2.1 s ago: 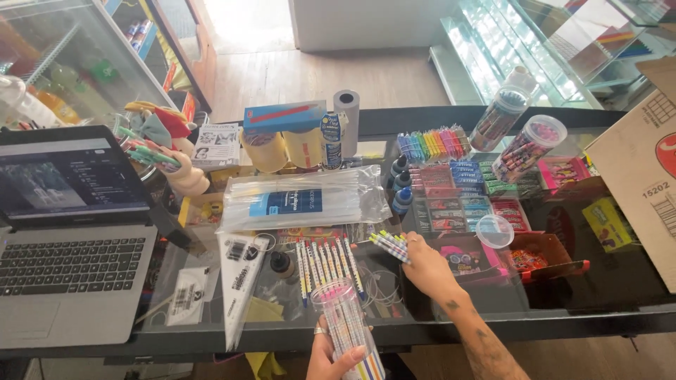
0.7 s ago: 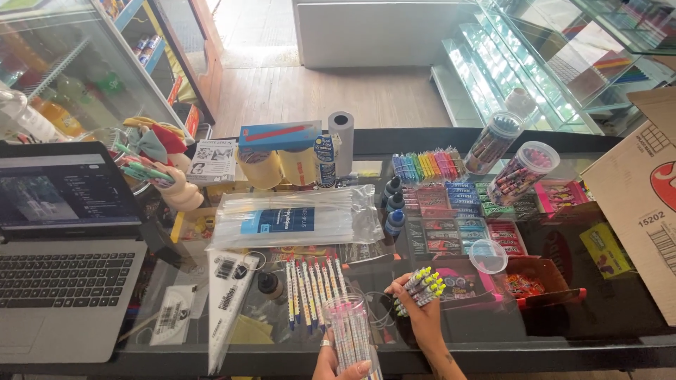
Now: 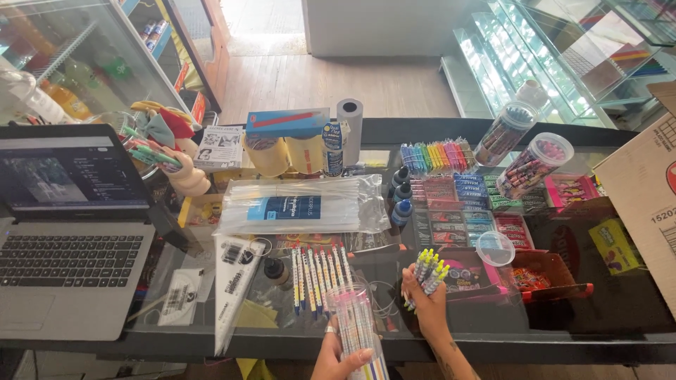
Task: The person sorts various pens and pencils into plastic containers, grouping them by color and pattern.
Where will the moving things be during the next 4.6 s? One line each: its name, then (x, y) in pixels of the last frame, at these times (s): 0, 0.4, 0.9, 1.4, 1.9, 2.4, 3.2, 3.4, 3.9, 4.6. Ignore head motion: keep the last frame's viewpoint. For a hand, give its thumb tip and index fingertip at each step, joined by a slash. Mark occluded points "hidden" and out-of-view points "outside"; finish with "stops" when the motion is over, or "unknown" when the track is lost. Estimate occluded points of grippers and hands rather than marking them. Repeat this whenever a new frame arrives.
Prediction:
clear plastic pencil jar: (356, 330) (375, 342) (385, 347) (386, 353) (384, 353) (385, 351) (380, 344) (379, 342) (374, 341) (392, 307)
bunch of yellow-tipped patterned pencils: (425, 278) (462, 261) (414, 265) (407, 279) (396, 324) (396, 336) (386, 338) (384, 334) (378, 330) (403, 307)
left hand: (367, 336)/(347, 313) (387, 360)/(375, 312) (402, 368)/(383, 309) (403, 367)/(386, 308) (398, 372)/(386, 307) (398, 368)/(373, 306) (397, 363)/(387, 309) (394, 358)/(382, 304) (386, 352)/(379, 312) (313, 291)/(352, 267)
right hand: (406, 272)/(408, 283) (445, 252)/(436, 256) (387, 271)/(389, 265) (385, 294)/(384, 269) (398, 282)/(372, 270) (448, 229)/(384, 286) (382, 294)/(379, 304) (392, 286)/(380, 286) (410, 275)/(394, 278) (417, 339)/(433, 287)

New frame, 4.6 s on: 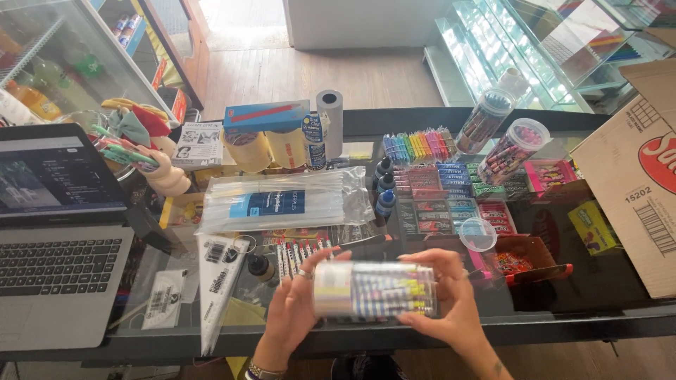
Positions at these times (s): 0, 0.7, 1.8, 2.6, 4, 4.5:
clear plastic pencil jar: (374, 290) (363, 281) (365, 281) (370, 276) (366, 283) (366, 281)
bunch of yellow-tipped patterned pencils: (384, 289) (367, 290) (368, 289) (374, 282) (366, 289) (367, 288)
left hand: (294, 279)/(335, 254) (328, 254)/(359, 245) (331, 250)/(362, 246) stops
right hand: (398, 319)/(413, 268) (382, 310)/(380, 297) (367, 319)/(369, 293) (415, 317)/(422, 316) (371, 304)/(376, 300) (394, 312)/(382, 294)

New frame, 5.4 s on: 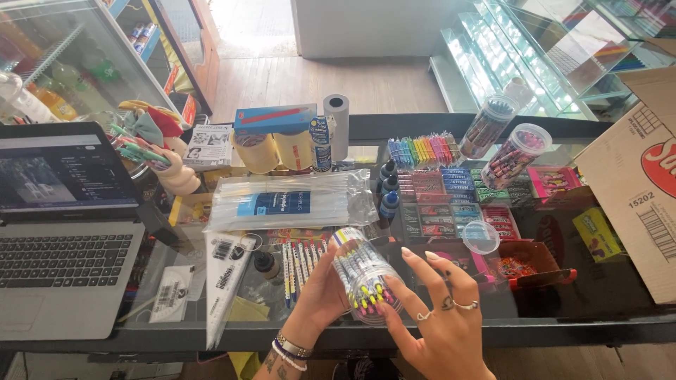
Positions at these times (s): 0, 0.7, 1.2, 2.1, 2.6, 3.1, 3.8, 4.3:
clear plastic pencil jar: (364, 274) (365, 279) (367, 277) (362, 276) (364, 276) (365, 279) (371, 281) (358, 303)
bunch of yellow-tipped patterned pencils: (367, 281) (366, 283) (369, 281) (363, 281) (366, 280) (366, 289) (366, 286) (351, 304)
left hand: (335, 245)/(363, 242) (336, 248)/(365, 247) (334, 244)/(364, 246) (335, 246)/(362, 247) (336, 247)/(359, 248) (334, 250)/(362, 247) (336, 260)/(360, 254) (320, 282)/(344, 268)
right hand: (385, 302)/(388, 279) (368, 306)/(373, 306) (371, 305)/(363, 295) (367, 300)/(370, 288) (369, 307)/(367, 287) (371, 312)/(386, 292) (367, 338)/(368, 298) (340, 356)/(345, 325)

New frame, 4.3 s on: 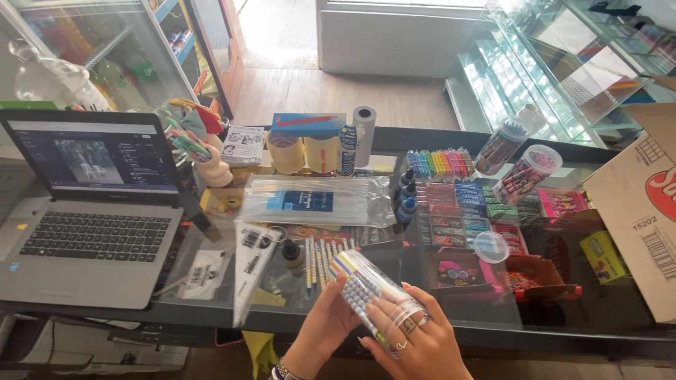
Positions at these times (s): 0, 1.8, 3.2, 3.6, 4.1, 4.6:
clear plastic pencil jar: (376, 296) (328, 329) (228, 312) (229, 313) (226, 312) (241, 313)
bunch of yellow-tipped patterned pencils: (370, 296) hidden (232, 314) (233, 316) (230, 314) (245, 316)
bunch of red-tipped patterned pencils: (325, 261) (325, 261) (323, 259) (334, 245) (347, 244) (383, 253)
left hand: (344, 273)/(364, 264) (305, 335)/(319, 301) (239, 305)/(225, 280) (235, 299)/(235, 282) (216, 333)/(241, 287) (235, 334)/(254, 286)
right hand: (361, 337)/(367, 310) (337, 345)/(325, 327) (310, 272)/(351, 233) (316, 263)/(358, 237) (359, 255)/(368, 236) (365, 250)/(380, 241)

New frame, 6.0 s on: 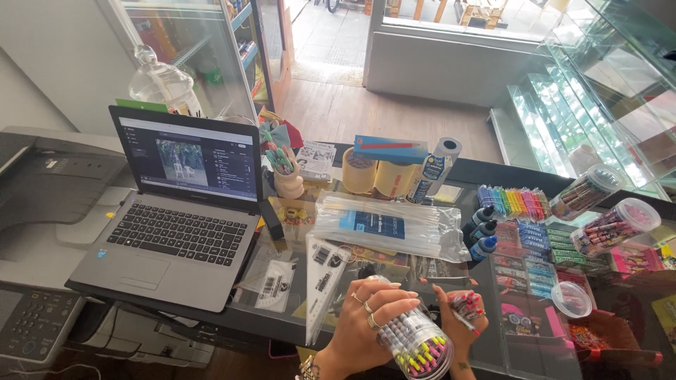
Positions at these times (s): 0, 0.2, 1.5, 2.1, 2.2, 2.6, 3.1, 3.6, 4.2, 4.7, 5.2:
clear plastic pencil jar: (410, 338) (410, 338) (419, 327) (457, 340) (459, 339) (451, 334) (449, 329) (458, 334) (473, 335) (458, 314) (464, 319)
bunch of yellow-tipped patterned pencils: (414, 343) (414, 342) (421, 329) (459, 345) (462, 345) (447, 337) (449, 338) (461, 343) (471, 340) (460, 318) (466, 324)
bunch of red-tipped patterned pencils: (467, 308) (465, 295) (512, 309) (543, 307) (540, 304) (509, 322) (474, 317) (461, 326) (475, 325) (458, 304) (464, 309)
left hand: (415, 328)/(414, 302) (414, 326)/(413, 301) (423, 325)/(423, 291) (450, 362)/(464, 303) (451, 363)/(466, 311) (460, 366)/(471, 280) (457, 362)/(461, 304) (469, 342)/(468, 301) (475, 326)/(486, 305) (468, 329)/(465, 285) (479, 336)/(471, 289)
right hand: (437, 286)/(450, 301) (440, 286)/(448, 297) (484, 294)/(487, 297) (483, 338)/(491, 312) (483, 336)/(492, 308) (452, 332)/(459, 322) (447, 323)/(452, 321) (477, 352)/(478, 330) (475, 339)/(475, 337) (593, 329)/(582, 321) (543, 307)/(593, 291)

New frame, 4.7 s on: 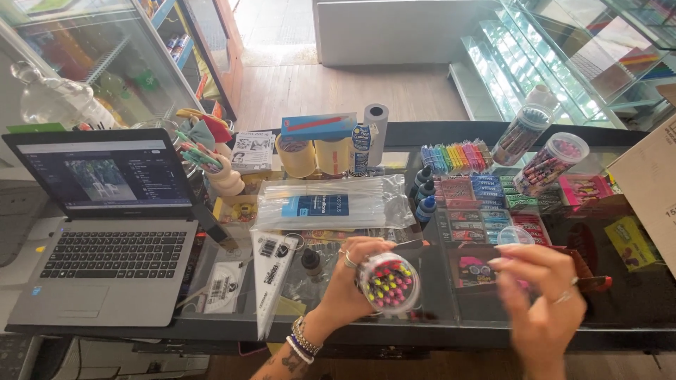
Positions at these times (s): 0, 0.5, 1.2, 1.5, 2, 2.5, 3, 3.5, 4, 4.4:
clear plastic pencil jar: (386, 281) (389, 285) (398, 288) (406, 304) (413, 323) (395, 300) (392, 302) (394, 304) (408, 297) (527, 230)
bunch of yellow-tipped patterned pencils: (388, 284) (391, 289) (406, 290) (404, 307) (398, 306) (393, 305) (390, 306) (392, 308) hidden hidden
bunch of red-tipped patterned pencils: (384, 271) (388, 275) (405, 279) (406, 294) (400, 291) (394, 288) (390, 290) (392, 291) hidden hidden
round clear plastic lid: (514, 239) (516, 241) (431, 294) (427, 305) (432, 330) (412, 297) (412, 297) (415, 300) (423, 294) (570, 216)
left hand: (399, 293)/(387, 251) (407, 298)/(390, 255) (395, 305)/(398, 262) (410, 330)/(412, 281) (415, 352)/(424, 301) (392, 334)/(391, 278) (390, 332)/(391, 280) (392, 335)/(396, 285) (415, 319)/(412, 276) (403, 305)/(391, 259)
right hand: (504, 270)/(496, 265) (491, 253)/(536, 229) (420, 321)/(417, 261) (400, 325)/(397, 282) (408, 341)/(414, 306) (408, 334)/(396, 262) (389, 316)/(398, 254) (403, 313)/(404, 274) (411, 297)/(416, 269) (555, 211)/(560, 199)

